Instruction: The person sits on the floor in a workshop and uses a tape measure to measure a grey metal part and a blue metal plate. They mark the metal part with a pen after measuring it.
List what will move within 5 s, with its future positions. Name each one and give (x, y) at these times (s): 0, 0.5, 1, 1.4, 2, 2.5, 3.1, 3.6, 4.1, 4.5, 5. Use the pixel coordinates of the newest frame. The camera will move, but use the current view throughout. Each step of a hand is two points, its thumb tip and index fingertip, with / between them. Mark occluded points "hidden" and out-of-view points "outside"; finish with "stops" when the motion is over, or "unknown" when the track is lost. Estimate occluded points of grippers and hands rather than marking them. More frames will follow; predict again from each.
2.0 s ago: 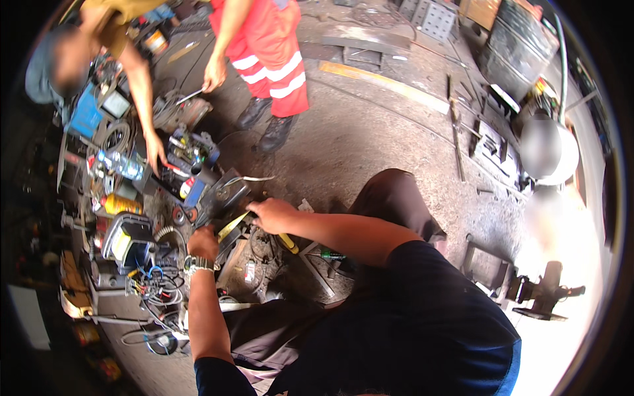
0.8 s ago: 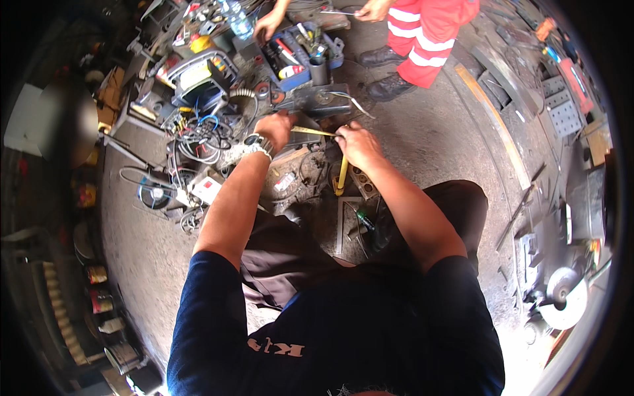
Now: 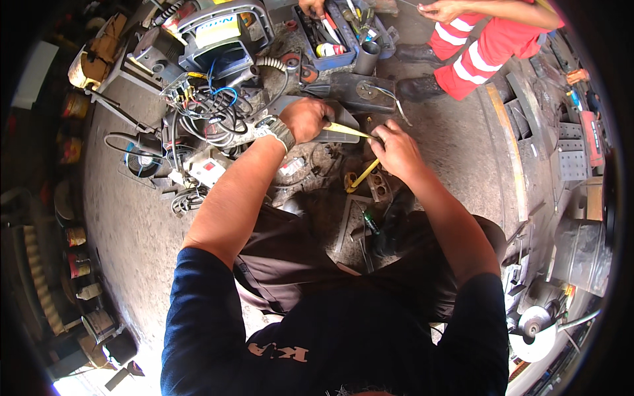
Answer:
right hand: (372, 140)/(378, 135) (373, 135)/(378, 133) (368, 138)/(376, 135) (369, 133)/(371, 130) (372, 132)/(376, 135) (376, 126)/(377, 126) (375, 126)/(375, 123) (372, 131)/(373, 132) stops

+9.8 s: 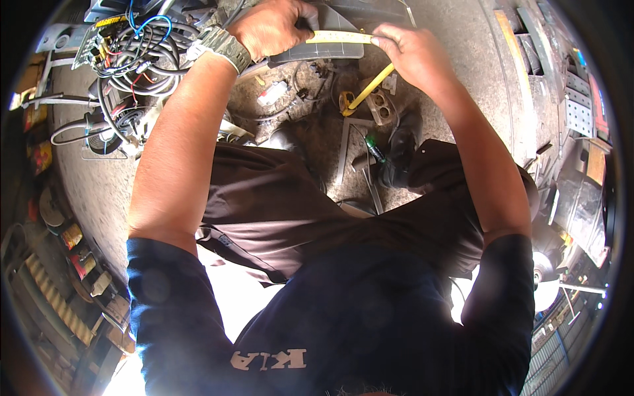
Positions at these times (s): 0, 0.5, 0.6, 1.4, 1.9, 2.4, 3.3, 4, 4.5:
yellow tape measure: (350, 38) (349, 38) (349, 38) (357, 38) (359, 37) (352, 36) (331, 35) (341, 36) (332, 36)
white chalk marker: hidden hidden hidden (405, 27) (393, 75) (354, 53) (334, 45) (349, 47) (343, 45)
right hand: (376, 38)/(376, 36) (375, 38)/(375, 33) (374, 38)/(375, 32) (403, 33)/(406, 27) (389, 83)/(384, 73) (356, 61)/(356, 52) (334, 51)/(340, 46) (347, 52)/(355, 46) (341, 51)/(348, 45)

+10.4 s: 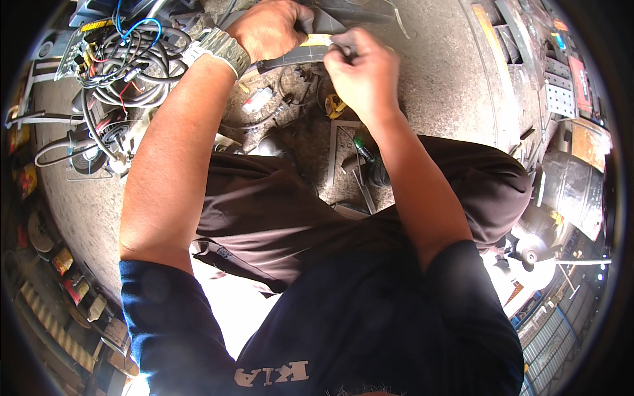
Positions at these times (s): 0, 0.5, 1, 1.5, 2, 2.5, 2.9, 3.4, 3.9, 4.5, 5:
yellow tape measure: (319, 40) (350, 41) (332, 38) (337, 39) (338, 39) (337, 39) (337, 38) (337, 40) (346, 40) stops
white chalk marker: (336, 46) (341, 69) (310, 50) (304, 51) (304, 51) hidden hidden hidden (305, 72) (291, 63) (298, 51)
left hand: (302, 40)/(304, 36) (305, 41)/(306, 33) (308, 43)/(306, 37) (309, 40)/(310, 33) (307, 37)/(312, 29) (314, 41)/(311, 32) (307, 38)/(313, 28) (302, 37)/(302, 30) (301, 33)/(301, 31) (304, 23)/(314, 24) (304, 24)/(313, 26)
right hand: (329, 56)/(338, 49) (342, 78)/(346, 70) (315, 57)/(319, 52) (307, 65)/(314, 63) (306, 63)/(311, 59) (338, 68)/(329, 55) (338, 74)/(319, 45) (337, 70)/(316, 44) (309, 82)/(316, 77) (298, 79)/(296, 68) (300, 69)/(297, 61)

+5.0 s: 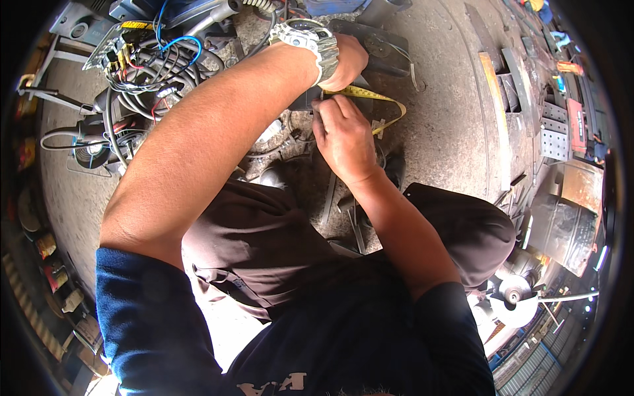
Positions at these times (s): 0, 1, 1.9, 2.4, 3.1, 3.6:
yellow tape measure: (365, 93) (365, 94) (362, 91) (362, 91) (364, 125) (350, 161)
white chalk marker: (320, 98) (317, 114) (328, 171) (332, 194) (338, 198) hidden
left hand: (328, 70)/(335, 73) (327, 71)/(334, 73) (319, 73)/(328, 75) (319, 70)/(328, 70) (329, 140)/(330, 133) (348, 210)/(354, 207)
right hand: (318, 116)/(318, 108) (318, 137)/(323, 130) (330, 199)/(332, 189) (333, 198)/(334, 188) (342, 194)/(338, 192) (343, 192)/(341, 191)

